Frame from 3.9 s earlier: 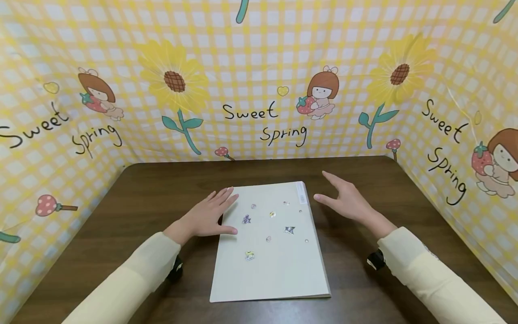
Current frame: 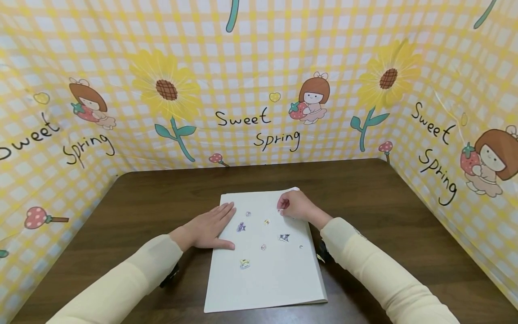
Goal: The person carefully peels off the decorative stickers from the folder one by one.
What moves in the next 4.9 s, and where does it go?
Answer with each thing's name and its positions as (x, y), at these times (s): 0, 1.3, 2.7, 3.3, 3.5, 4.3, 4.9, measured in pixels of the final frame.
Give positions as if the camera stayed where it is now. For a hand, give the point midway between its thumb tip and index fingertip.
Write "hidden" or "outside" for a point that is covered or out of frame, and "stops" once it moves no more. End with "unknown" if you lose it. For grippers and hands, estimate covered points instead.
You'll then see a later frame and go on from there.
small pink sticker: (280, 211) (281, 208) (292, 197) (298, 189) (300, 188) (311, 182) (315, 182)
right hand: (271, 210) (272, 209) (283, 198) (289, 189) (292, 187) (300, 181) (305, 181)

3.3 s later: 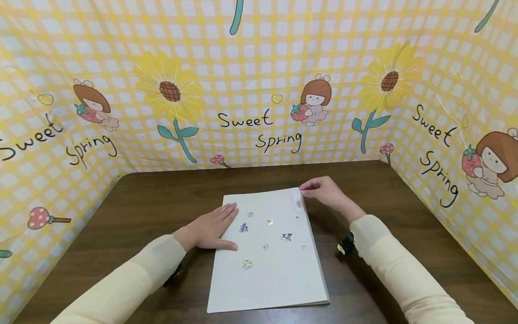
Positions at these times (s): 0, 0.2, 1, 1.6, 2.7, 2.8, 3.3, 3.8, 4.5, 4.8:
small pink sticker: (300, 190) (302, 189) (313, 184) stops
right hand: (291, 191) (293, 189) (302, 183) (306, 182) stops

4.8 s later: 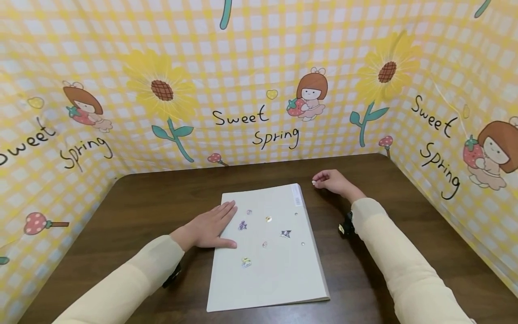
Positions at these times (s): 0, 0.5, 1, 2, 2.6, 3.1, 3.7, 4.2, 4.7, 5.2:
right hand: (305, 183) (302, 187) (290, 196) (277, 225) (276, 233) stops

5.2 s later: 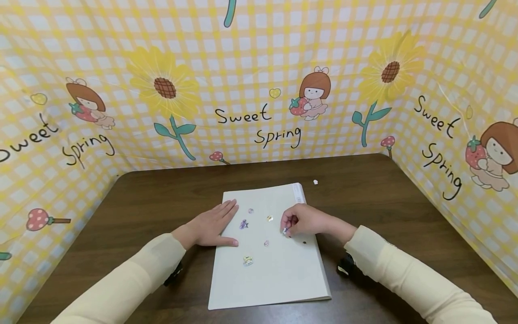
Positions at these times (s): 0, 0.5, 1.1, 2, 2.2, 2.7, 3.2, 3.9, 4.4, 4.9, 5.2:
dark purple cartoon character sticker: (286, 231) (287, 232) (287, 229) (293, 210) (296, 206) (306, 195) (315, 186) (324, 178) stops
right hand: (276, 232) (277, 231) (279, 226) (286, 210) (289, 207) (299, 197) (307, 186) (316, 176) (317, 175) (316, 177) (314, 179)

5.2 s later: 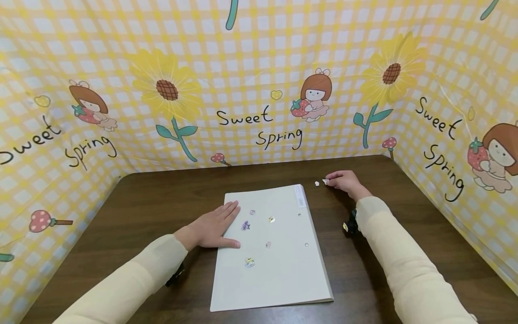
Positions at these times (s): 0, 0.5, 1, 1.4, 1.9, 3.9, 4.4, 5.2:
right hand: (316, 181) (317, 182) (317, 183) (316, 183) (317, 183) (284, 192) (269, 202) (263, 217)

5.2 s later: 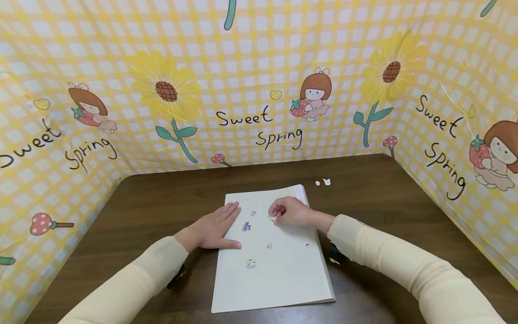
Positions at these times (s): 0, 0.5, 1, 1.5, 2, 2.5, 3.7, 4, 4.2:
shiny yellow sticker: (273, 220) (272, 220) (271, 220) (271, 221) (272, 221) (273, 217) (290, 198) (299, 193) (305, 189)
right hand: (264, 218) (262, 219) (261, 222) (263, 222) (264, 222) (264, 218) (279, 197) (288, 191) (294, 188)

